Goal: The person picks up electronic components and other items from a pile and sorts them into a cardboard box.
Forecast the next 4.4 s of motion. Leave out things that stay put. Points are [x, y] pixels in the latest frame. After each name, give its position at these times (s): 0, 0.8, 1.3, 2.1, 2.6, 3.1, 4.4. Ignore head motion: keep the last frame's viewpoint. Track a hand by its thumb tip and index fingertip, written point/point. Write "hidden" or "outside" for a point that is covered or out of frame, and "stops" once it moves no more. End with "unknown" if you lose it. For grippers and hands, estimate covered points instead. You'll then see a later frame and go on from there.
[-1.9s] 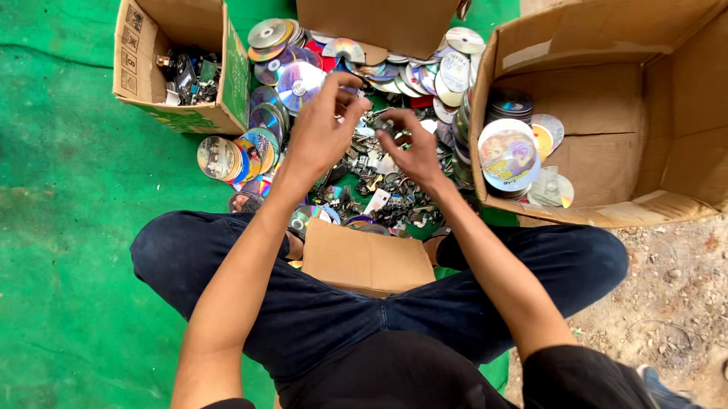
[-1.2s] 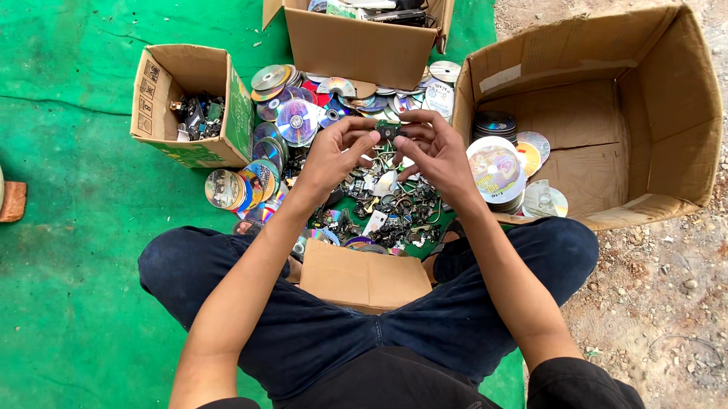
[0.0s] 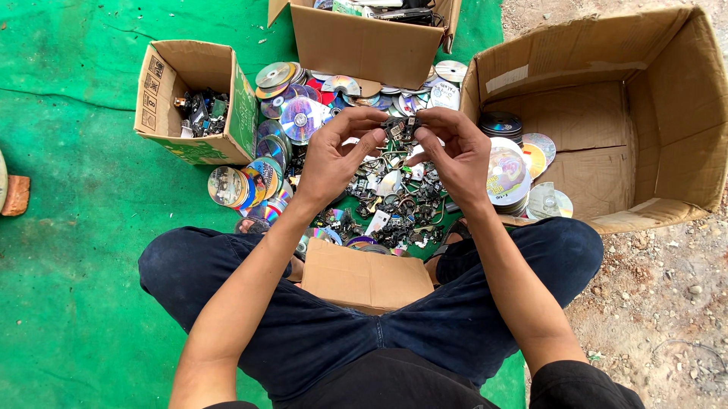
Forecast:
small dark green laser pickup module: [399, 128] [274, 116] [213, 116] hidden hidden hidden hidden
black plastic electronic module: hidden hidden hidden [367, 210] [364, 205] [387, 124] [396, 122]
left hand: [385, 131]/[386, 112] [339, 117]/[333, 110] [262, 91]/[278, 88] [257, 64]/[251, 63] [263, 68]/[259, 65] [369, 116]/[364, 90] [384, 129]/[383, 132]
right hand: [419, 133]/[421, 112] [275, 107]/[282, 109] [204, 109]/[206, 107] [363, 209]/[369, 208] [357, 210]/[365, 201] [394, 148]/[399, 122] [410, 130]/[406, 121]

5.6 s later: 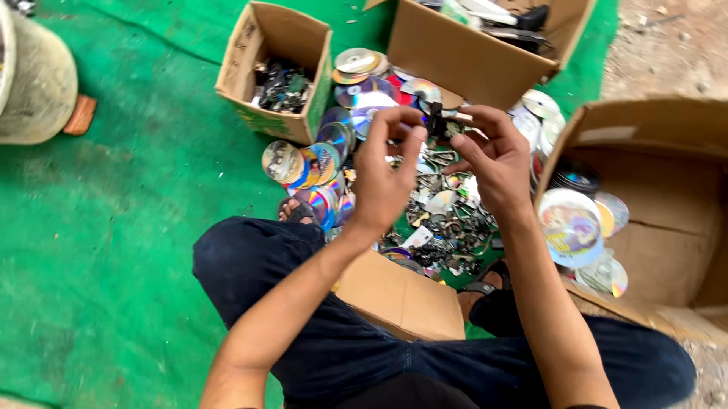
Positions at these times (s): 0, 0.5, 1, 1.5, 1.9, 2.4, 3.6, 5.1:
black plastic electronic module: [441, 123] [271, 88] hidden hidden hidden hidden hidden hidden
square green circuit module: hidden hidden hidden [411, 204] [405, 203] [448, 170] [512, 168] hidden
left hand: [418, 129]/[416, 113] [410, 126]/[417, 113] [351, 83]/[343, 69] [388, 76]/[379, 64] [400, 77]/[391, 66] [441, 124]/[434, 111] [495, 175]/[499, 159] [384, 108]/[380, 95]
right hand: [456, 138]/[466, 109] [275, 96]/[271, 83] [391, 162]/[395, 149] [415, 217]/[416, 209] [400, 209]/[405, 205] [449, 170]/[443, 175] [527, 189]/[536, 169] [394, 186]/[393, 177]

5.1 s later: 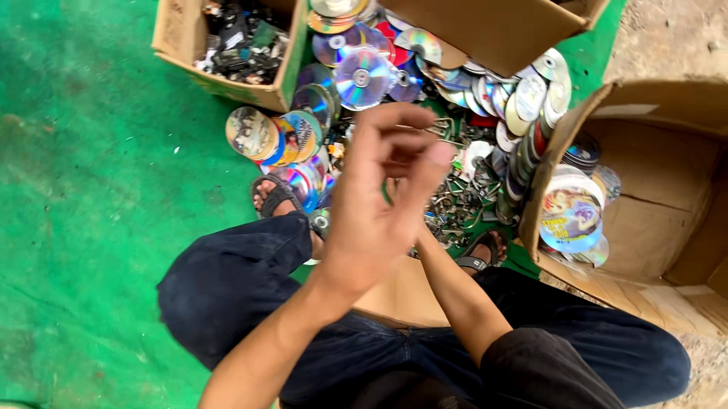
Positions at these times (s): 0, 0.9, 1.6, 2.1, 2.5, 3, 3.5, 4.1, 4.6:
long narrow green circuit board: hidden [387, 130] [403, 140] [486, 139] [556, 177] [566, 187] [562, 192] [418, 91] [258, 49]
left hand: [444, 156]/[429, 122] [443, 124]/[426, 104] [449, 135]/[435, 110] [486, 143]/[467, 103] [539, 203]/[533, 162] [538, 192]/[542, 163] [537, 203]/[544, 167] [426, 130]/[389, 104] [426, 206]/[410, 160]
right hand: [392, 165]/[390, 154] [394, 142]/[387, 133] [406, 146]/[413, 138] [509, 150]/[509, 153] [590, 190]/[586, 195] [597, 212]/[604, 184] [607, 211]/[606, 183] [458, 74]/[444, 65] [252, 41]/[263, 24]

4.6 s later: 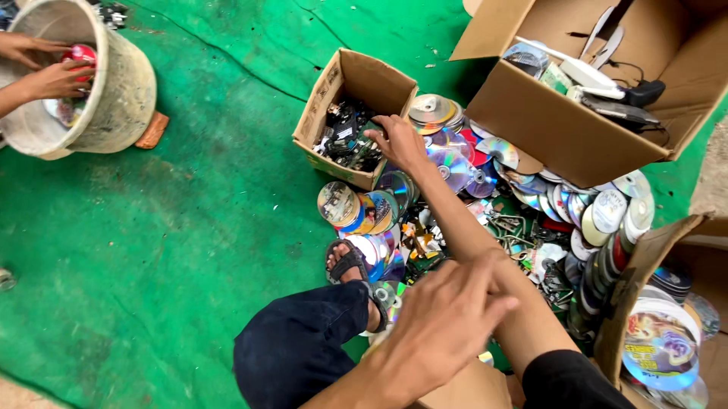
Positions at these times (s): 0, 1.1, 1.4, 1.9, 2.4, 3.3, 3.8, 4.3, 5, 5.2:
laser pickup with blue-tipped ribbon cable: hidden hidden hidden [448, 233] [490, 231] [623, 293] [650, 312] [650, 319] [432, 179] [367, 142]
left hand: [514, 305]/[503, 259] [470, 215]/[445, 190] [474, 216]/[449, 191] [493, 236]/[471, 207] [520, 238]/[511, 207] [621, 306]/[608, 274] [636, 321]/[645, 299] [636, 324]/[644, 296] [572, 288]/[539, 250] [561, 290]/[539, 253]
right hand: [364, 131]/[374, 118] [488, 217]/[487, 215] [465, 245]/[463, 242] [450, 239]/[453, 227] [483, 240]/[492, 222] [654, 305]/[642, 287] [673, 327]/[672, 307] [674, 340]/[682, 310] [447, 164]/[445, 168] [372, 122]/[378, 133]

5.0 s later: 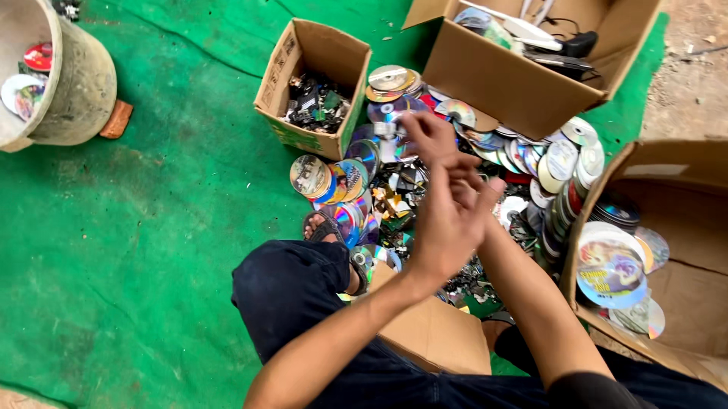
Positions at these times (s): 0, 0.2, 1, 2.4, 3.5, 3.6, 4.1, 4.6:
laser pickup with blue-tipped ribbon cable: [389, 132] [328, 109] hidden hidden hidden hidden hidden hidden
metal laser pickup with white ribbon cable: hidden hidden hidden [469, 196] [544, 208] [544, 205] [558, 199] [570, 197]
left hand: [500, 182]/[474, 161] [482, 172]/[470, 157] [379, 118]/[357, 99] [486, 124]/[477, 108] [536, 200]/[530, 181] [540, 192]/[530, 173] [550, 195]/[540, 181] [552, 205]/[548, 184]
right hand: [400, 114]/[400, 121] [330, 88]/[338, 100] [427, 191]/[422, 188] [452, 199]/[473, 180] [568, 203]/[557, 189] [569, 203]/[557, 192] [575, 205]/[581, 185] [596, 211]/[603, 191]

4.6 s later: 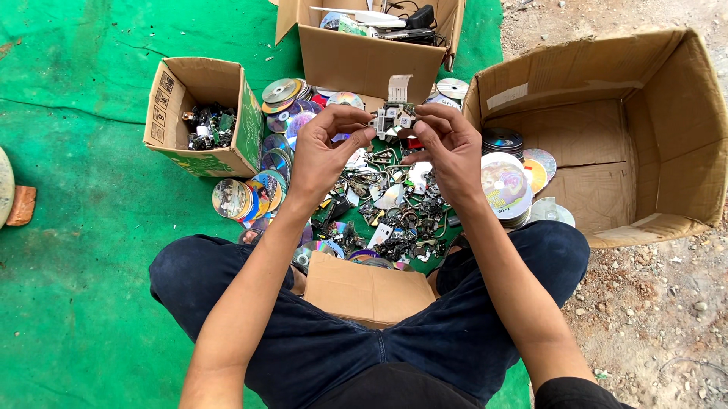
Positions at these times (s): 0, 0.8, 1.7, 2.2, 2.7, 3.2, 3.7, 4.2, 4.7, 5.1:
metal laser pickup with white ribbon cable: [394, 119] [383, 115] [214, 125] hidden hidden hidden hidden hidden hidden hidden
green and copper laser pickup module: hidden hidden hidden hidden hidden hidden [338, 188] [351, 151] [397, 123] [396, 120]
left hand: [378, 129]/[369, 113] [365, 119]/[356, 105] [257, 108]/[269, 103] [233, 100]/[224, 92] [278, 79]/[263, 72] [283, 84]/[272, 72] [266, 82]/[256, 72] [301, 88]/[291, 82] [385, 127]/[379, 112] [381, 122]/[376, 111]
right hand: [419, 125]/[419, 107] [400, 130]/[407, 102] [211, 115]/[218, 115] [299, 148]/[291, 151] [388, 187]/[386, 186] [351, 176]/[350, 173] [336, 194]/[340, 190] [353, 144]/[357, 139] [415, 117]/[414, 124] [415, 129]/[414, 117]

